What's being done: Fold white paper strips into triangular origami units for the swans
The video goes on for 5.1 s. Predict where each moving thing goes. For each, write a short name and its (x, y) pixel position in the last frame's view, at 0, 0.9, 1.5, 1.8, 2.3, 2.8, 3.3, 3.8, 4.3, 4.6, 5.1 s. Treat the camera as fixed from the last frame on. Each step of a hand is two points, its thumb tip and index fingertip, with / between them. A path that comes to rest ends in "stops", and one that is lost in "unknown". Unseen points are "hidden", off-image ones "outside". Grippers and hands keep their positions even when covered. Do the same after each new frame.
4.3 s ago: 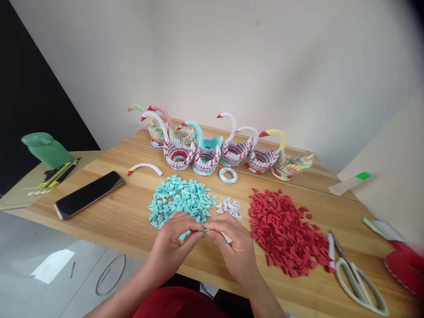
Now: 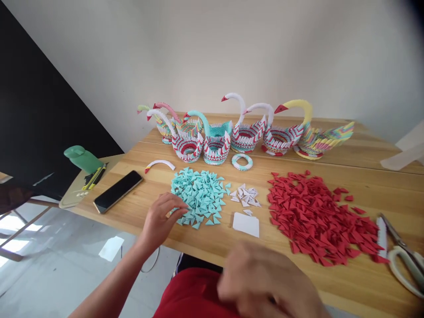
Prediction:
left hand: (186, 208)/(187, 209) (195, 240)/(199, 245) (184, 205)/(190, 210) (184, 204)/(195, 206) (189, 203)/(193, 207) (191, 204)/(192, 205) (191, 206)/(193, 206) (204, 202)/(203, 198) (203, 199)/(203, 206) (201, 201)/(201, 206) (194, 204)/(193, 207)
right hand: (230, 293)/(211, 293) (200, 250)/(197, 239) (215, 218)/(208, 221) (202, 193)/(195, 189) (208, 194)/(201, 190) (208, 193)/(201, 190) (198, 205)/(199, 206) (204, 191)/(204, 194) (201, 199)/(201, 196) (202, 198)/(205, 204) (208, 191)/(201, 185)

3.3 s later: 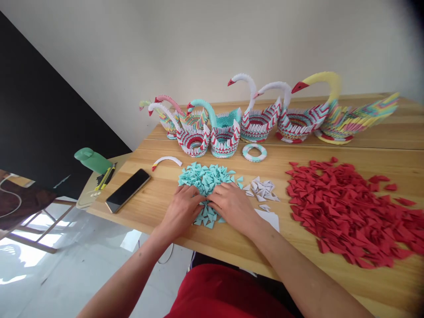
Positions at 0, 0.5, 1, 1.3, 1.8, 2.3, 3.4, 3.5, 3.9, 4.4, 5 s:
left hand: (203, 203)/(205, 202) (217, 199)/(215, 195) (215, 196)/(216, 203) (213, 199)/(213, 203) (206, 201)/(205, 204) (204, 195)/(202, 195) (208, 202)/(208, 209) (211, 203)/(209, 212) (206, 202)/(206, 208) (210, 200)/(209, 205) (209, 197)/(210, 202)
right hand: (210, 202)/(211, 203) (216, 188)/(216, 191) (214, 197)/(213, 193) (215, 195)/(217, 202) (220, 186)/(212, 181) (216, 190)/(208, 188) (211, 204)/(206, 205) (212, 202)/(210, 207) (216, 195)/(212, 193) (214, 195)/(213, 202) (225, 183)/(216, 180)

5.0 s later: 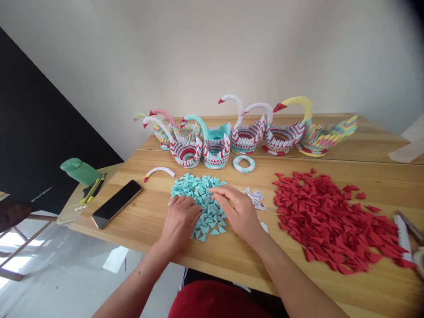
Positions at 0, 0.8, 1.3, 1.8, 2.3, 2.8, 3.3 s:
left hand: (201, 209)/(202, 213) (201, 209)/(202, 210) (196, 205)/(200, 205) (203, 211)/(204, 205) (203, 206)/(203, 213) (181, 204)/(188, 201) (167, 198)/(170, 185)
right hand: (216, 195)/(208, 192) (214, 196)/(206, 197) (210, 200)/(203, 199) (207, 207)/(204, 211) (206, 209)/(206, 213) (211, 208)/(206, 204) (207, 203)/(206, 208)

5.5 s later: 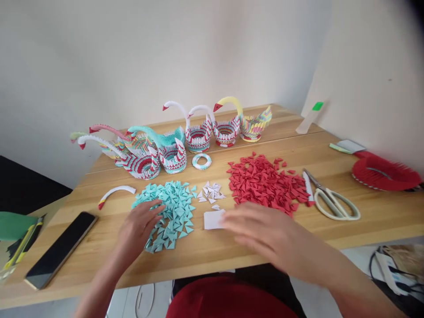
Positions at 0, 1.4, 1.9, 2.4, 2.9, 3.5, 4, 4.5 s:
white paper strip: (214, 220) (214, 220) (214, 220) (213, 220) (217, 203) (204, 193) (207, 188) (206, 190)
left hand: (162, 214)/(168, 208) (190, 214)/(194, 218) (190, 198)/(198, 195) (188, 196)/(190, 199) (212, 193)/(217, 183) (202, 187)/(203, 198) (205, 193)/(207, 184) (204, 190)/(207, 183)
right hand: (241, 234)/(218, 228) (231, 227)/(226, 227) (227, 223)/(221, 228) (226, 225)/(219, 227) (230, 197)/(220, 195) (219, 191)/(211, 192) (217, 188)/(215, 177) (215, 190)/(211, 180)

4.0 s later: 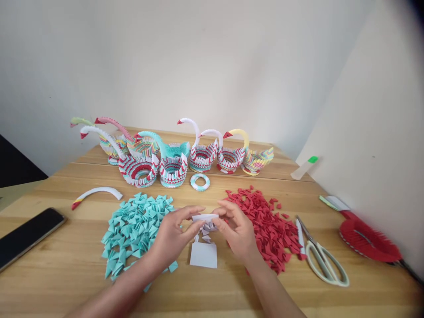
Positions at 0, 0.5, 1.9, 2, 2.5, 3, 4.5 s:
left hand: (202, 221)/(205, 211) (201, 218)/(205, 210) (206, 220)/(202, 231) (206, 219)/(202, 231) (206, 221)/(202, 231) (205, 220)/(202, 231) (199, 211)/(198, 222)
right hand: (215, 219)/(215, 205) (212, 220)/(209, 208) (214, 218)/(210, 212) (213, 218)/(210, 212) (208, 222)/(208, 228) (209, 222)/(211, 229) (211, 217)/(212, 227)

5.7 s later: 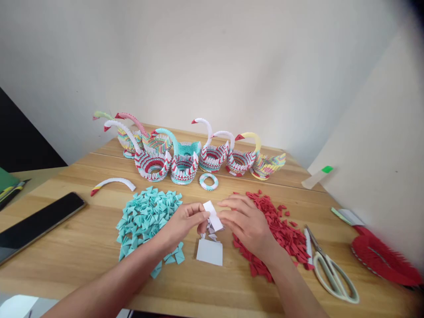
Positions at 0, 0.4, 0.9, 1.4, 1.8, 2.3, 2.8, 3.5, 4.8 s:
left hand: (212, 212)/(205, 226) (210, 217)/(203, 231) (213, 214)/(209, 225) (209, 218)/(207, 229) (208, 220)/(207, 231) (213, 217)/(211, 221) (208, 220)/(210, 224) (216, 221)/(212, 230) (215, 222)/(208, 234)
right hand: (226, 215)/(216, 216) (217, 214)/(217, 218) (218, 216)/(217, 219) (218, 215)/(221, 220) (218, 215)/(216, 206) (217, 215)/(216, 218) (214, 218)/(213, 220) (222, 220)/(218, 225) (219, 216)/(218, 223)

